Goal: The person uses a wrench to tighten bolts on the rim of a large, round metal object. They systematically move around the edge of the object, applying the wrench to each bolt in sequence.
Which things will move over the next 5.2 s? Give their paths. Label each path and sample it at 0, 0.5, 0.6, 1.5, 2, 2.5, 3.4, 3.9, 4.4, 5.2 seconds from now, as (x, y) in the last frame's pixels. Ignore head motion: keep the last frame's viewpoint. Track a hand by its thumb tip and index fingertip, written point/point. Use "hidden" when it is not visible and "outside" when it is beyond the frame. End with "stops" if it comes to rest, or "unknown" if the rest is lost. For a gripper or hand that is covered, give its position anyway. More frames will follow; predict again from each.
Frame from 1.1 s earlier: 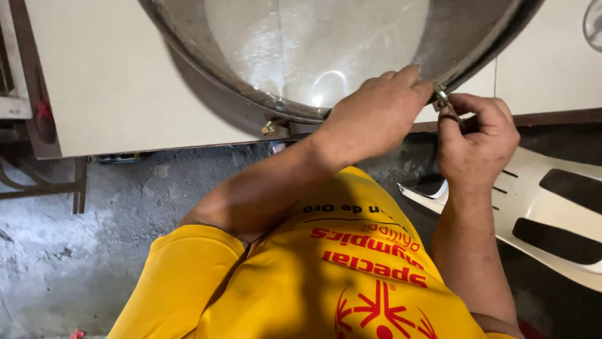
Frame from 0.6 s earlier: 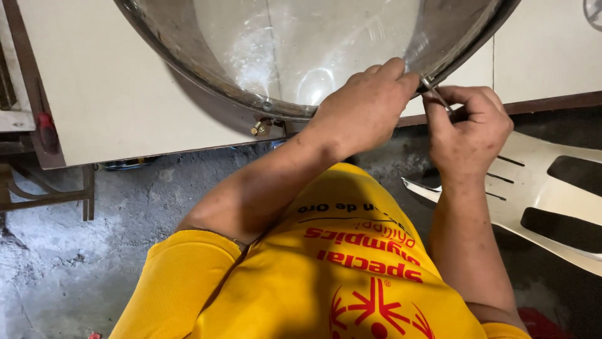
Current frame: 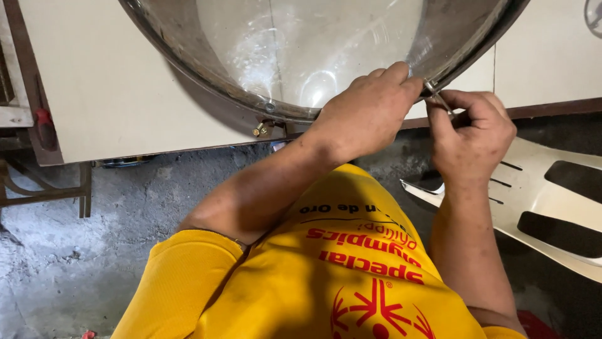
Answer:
small metal wrench: (442, 102) (443, 102) (442, 101) (444, 104) (443, 104) (441, 101) (505, 108) (406, 61) (433, 68) hidden
large round metal-rimmed drum: (322, 41) (322, 41) (324, 40) (323, 40) (324, 42) (323, 41) (326, 28) (327, 4) (327, 4) outside
left hand: (393, 108)/(416, 94) (395, 106)/(415, 93) (393, 106)/(414, 95) (395, 106)/(415, 94) (393, 106)/(416, 93) (392, 104)/(411, 98) (431, 111)/(438, 63) (432, 93)/(438, 87) (420, 79)/(406, 83) (469, 48)/(439, 42)
right hand: (440, 102)/(444, 96) (433, 99)/(443, 97) (438, 104)/(449, 88) (433, 105)/(452, 87) (434, 104)/(451, 90) (437, 100)/(442, 99) (498, 133)/(500, 118) (471, 146)/(475, 127) (480, 98)/(489, 87) (450, 68)/(465, 60)

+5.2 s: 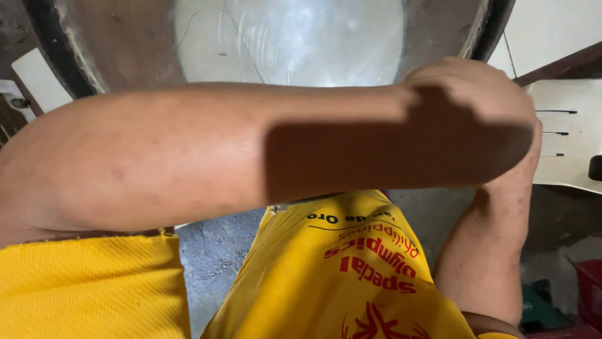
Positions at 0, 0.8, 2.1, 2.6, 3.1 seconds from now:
large round metal-rimmed drum: (277, 57) (294, 94) (280, 88) (280, 89) (277, 62)
left hand: (457, 89)/(424, 86) (421, 178)/(416, 178) (468, 173)/(425, 156) (502, 169)/(441, 179) (431, 165)/(430, 173)
right hand: (443, 112)/(458, 93) (456, 134)/(467, 91) (450, 130)/(464, 89) (449, 127)/(472, 95) (443, 130)/(463, 89)

